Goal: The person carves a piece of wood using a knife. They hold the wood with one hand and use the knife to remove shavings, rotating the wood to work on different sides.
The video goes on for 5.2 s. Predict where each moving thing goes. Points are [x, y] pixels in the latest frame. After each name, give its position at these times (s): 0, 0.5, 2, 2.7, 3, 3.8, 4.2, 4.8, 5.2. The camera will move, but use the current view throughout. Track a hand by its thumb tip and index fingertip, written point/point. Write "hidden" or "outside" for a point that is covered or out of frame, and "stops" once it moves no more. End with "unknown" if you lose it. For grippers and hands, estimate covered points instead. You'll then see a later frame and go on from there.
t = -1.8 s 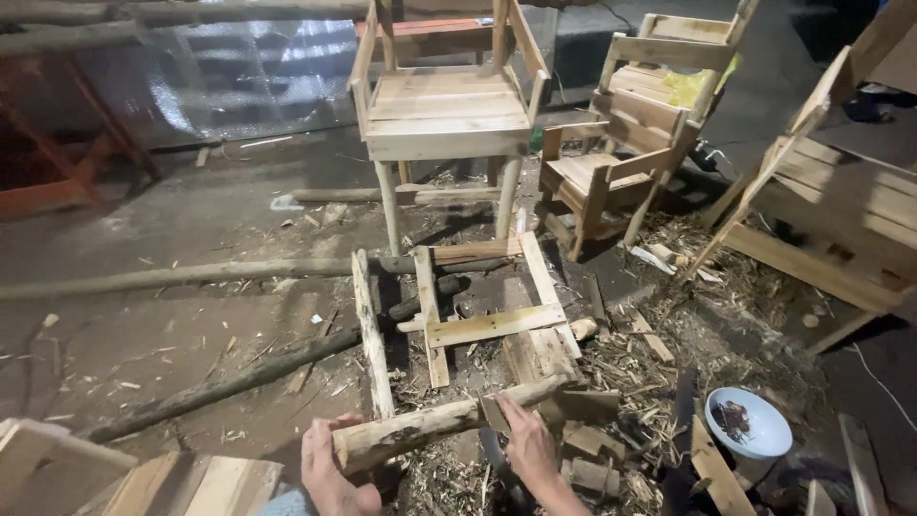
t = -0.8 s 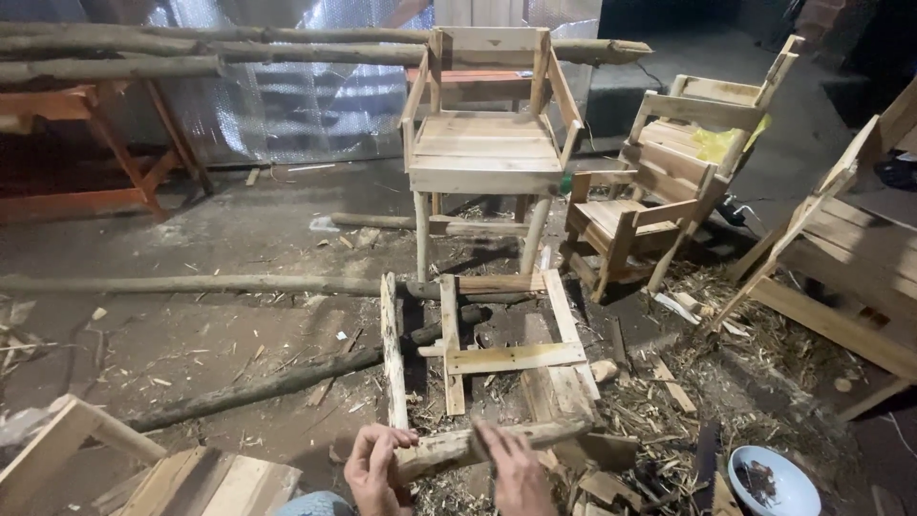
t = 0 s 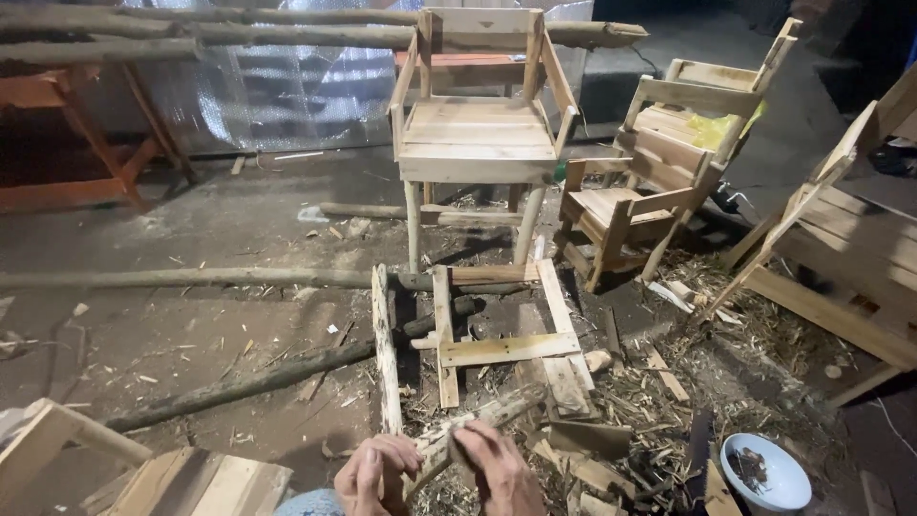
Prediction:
peeled wooden log: [461, 433] [464, 431] [474, 434] [449, 436] [450, 431] [453, 439] [456, 443] [468, 439] [470, 449]
reddish-brown sandpaper piece: [458, 449] [436, 472] [435, 466] [503, 426] [511, 414] [452, 444] [461, 436] [495, 419] [468, 434]
left hand: [377, 456]/[399, 472] [378, 459]/[402, 476] [393, 453]/[401, 451] [344, 473]/[341, 470] [337, 463]/[347, 461] [346, 470]/[375, 491] [353, 466]/[375, 488] [339, 460]/[377, 482] [358, 471]/[394, 484]
right hand: [459, 458]/[457, 434] [449, 475]/[427, 448] [468, 478]/[444, 441] [512, 450]/[507, 412] [517, 435]/[519, 416] [480, 470]/[447, 432] [482, 452]/[457, 422] [519, 462]/[501, 405] [458, 470]/[462, 418]

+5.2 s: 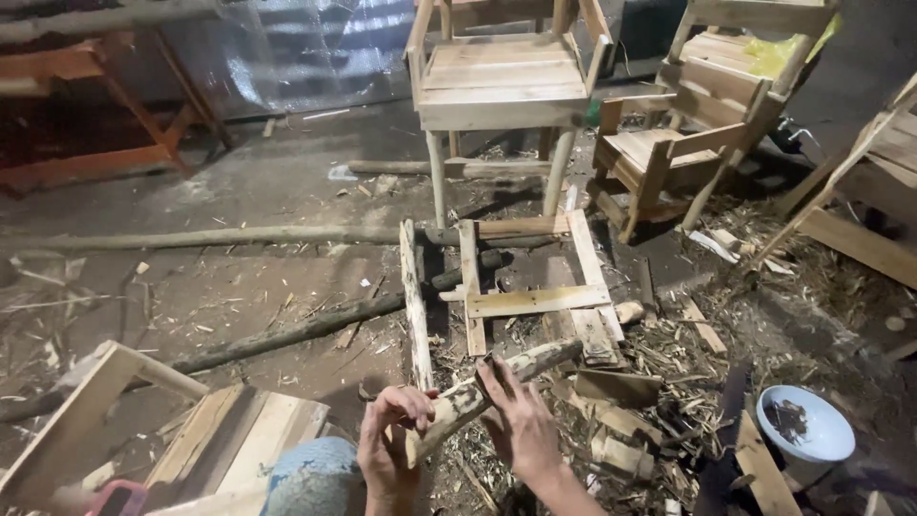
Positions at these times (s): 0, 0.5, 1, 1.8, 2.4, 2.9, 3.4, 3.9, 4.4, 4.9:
peeled wooden log: [484, 390] [468, 392] [467, 381] [484, 380] [468, 373] [471, 372] [474, 371] [463, 375] [455, 387] [448, 360]
reddish-brown sandpaper piece: [487, 377] [486, 380] [475, 377] [538, 355] [569, 341] [567, 340] [567, 346] [563, 341] [563, 347] [566, 336]
left hand: [376, 407]/[411, 420] [371, 422]/[386, 401] [375, 407]/[375, 401] [414, 409]/[390, 402] [352, 406]/[364, 401] [345, 411]/[362, 407] [345, 417]/[370, 408] [342, 416]/[358, 409] [343, 423]/[353, 414] [408, 398]/[368, 385]
right hand: [477, 410]/[482, 362] [480, 399]/[490, 365] [499, 389]/[478, 361] [547, 360]/[541, 346] [574, 345]/[570, 340] [566, 334]/[574, 335] [581, 362]/[569, 339] [570, 354]/[559, 331] [568, 359]/[557, 336] [568, 367]/[567, 328]

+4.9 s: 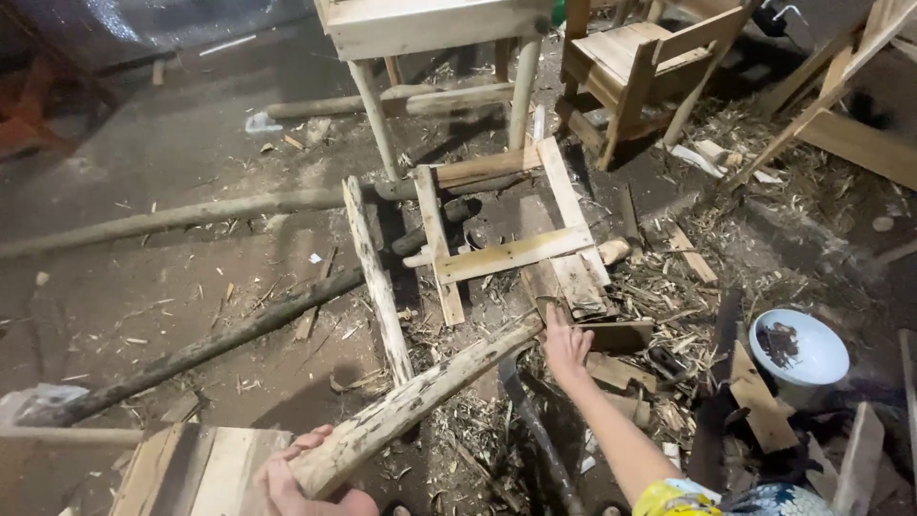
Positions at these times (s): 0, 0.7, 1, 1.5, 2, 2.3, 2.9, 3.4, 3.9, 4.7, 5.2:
peeled wooden log: [415, 397] [425, 412] [424, 425] [418, 440] [424, 439] [425, 434] [419, 433] [426, 435] [434, 437] [410, 430] [414, 426]
reddish-brown sandpaper piece: [552, 310] [545, 320] [466, 375] [439, 405] [448, 396] [411, 438] [466, 386] [478, 385] [423, 423] [499, 429] [524, 394]
left hand: [371, 455]/[317, 452] [295, 473]/[289, 459] [329, 473]/[296, 478] [337, 479]/[295, 477] [343, 482]/[295, 466] [348, 471]/[305, 476] [327, 489]/[296, 470] [327, 495]/[310, 464] [338, 501]/[323, 464] [339, 500]/[280, 464] [358, 483]/[292, 457]
right hand: [556, 343]/[552, 301] [538, 324]/[536, 307] [487, 386]/[468, 360] [495, 426]/[444, 380] [491, 404]/[445, 384] [442, 443]/[421, 411] [495, 416]/[454, 378] [497, 407]/[475, 370] [450, 454]/[419, 409] [497, 441]/[492, 441] [516, 415]/[511, 403]

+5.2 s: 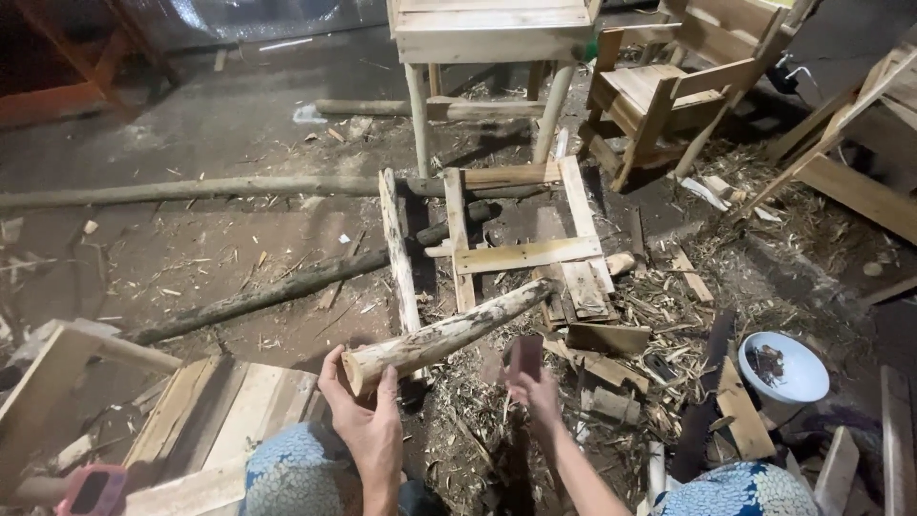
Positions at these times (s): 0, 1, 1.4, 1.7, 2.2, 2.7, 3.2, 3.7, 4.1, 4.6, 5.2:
peeled wooden log: [444, 337] [458, 347] [458, 350] [456, 351] [456, 351] [460, 354] [462, 352] [464, 355] [469, 364] [465, 358] [459, 344]
reddish-brown sandpaper piece: [526, 358] [446, 363] [448, 365] [483, 339] [471, 347] [463, 355] [482, 338] [497, 342] [481, 351] [556, 352] [598, 365]
left hand: [395, 375]/[343, 347] [443, 393]/[404, 355] [443, 395]/[404, 356] [438, 396]/[399, 359] [447, 395]/[400, 353] [441, 401]/[391, 367] [435, 401]/[395, 364] [437, 399]/[400, 356] [447, 414]/[397, 341] [443, 402]/[401, 348] [458, 377]/[428, 341]
right hand: [517, 375]/[513, 366] [479, 379]/[457, 350] [475, 393]/[451, 353] [483, 374]/[478, 330] [480, 367]/[470, 336] [493, 372]/[467, 334] [505, 377]/[475, 335] [502, 361]/[491, 328] [508, 384]/[482, 334] [558, 373]/[559, 350] [598, 367]/[602, 369]

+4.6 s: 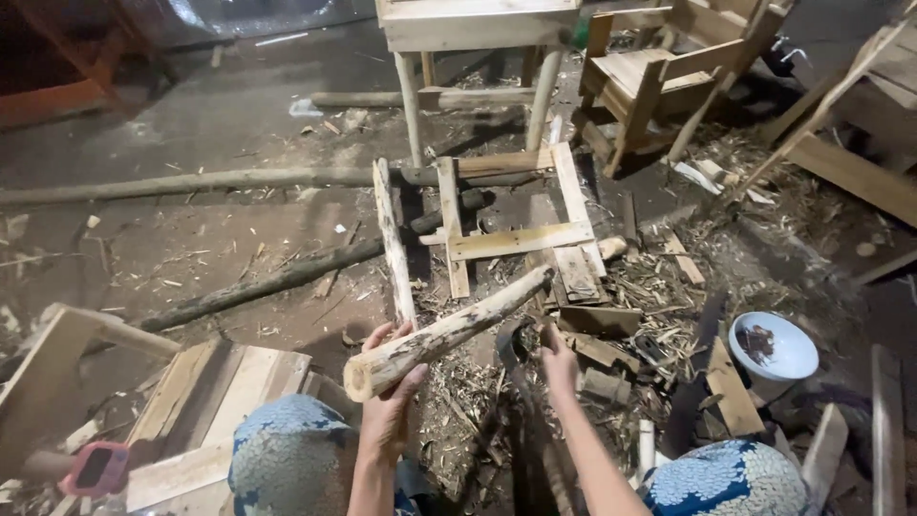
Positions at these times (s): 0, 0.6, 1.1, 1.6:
peeled wooden log: [447, 333] [443, 321] [426, 311] [383, 273]
reddish-brown sandpaper piece: [545, 333] [588, 346] [590, 356] hidden
curved dark machete knife: [520, 381] [520, 381] [512, 359] [540, 362]
left hand: [425, 374]/[385, 325] [442, 352]/[413, 318] [435, 320]/[429, 319] [345, 216]/[363, 217]
right hand: [547, 353]/[548, 330] [588, 347]/[592, 350] [512, 371]/[517, 367] [548, 375]/[542, 375]

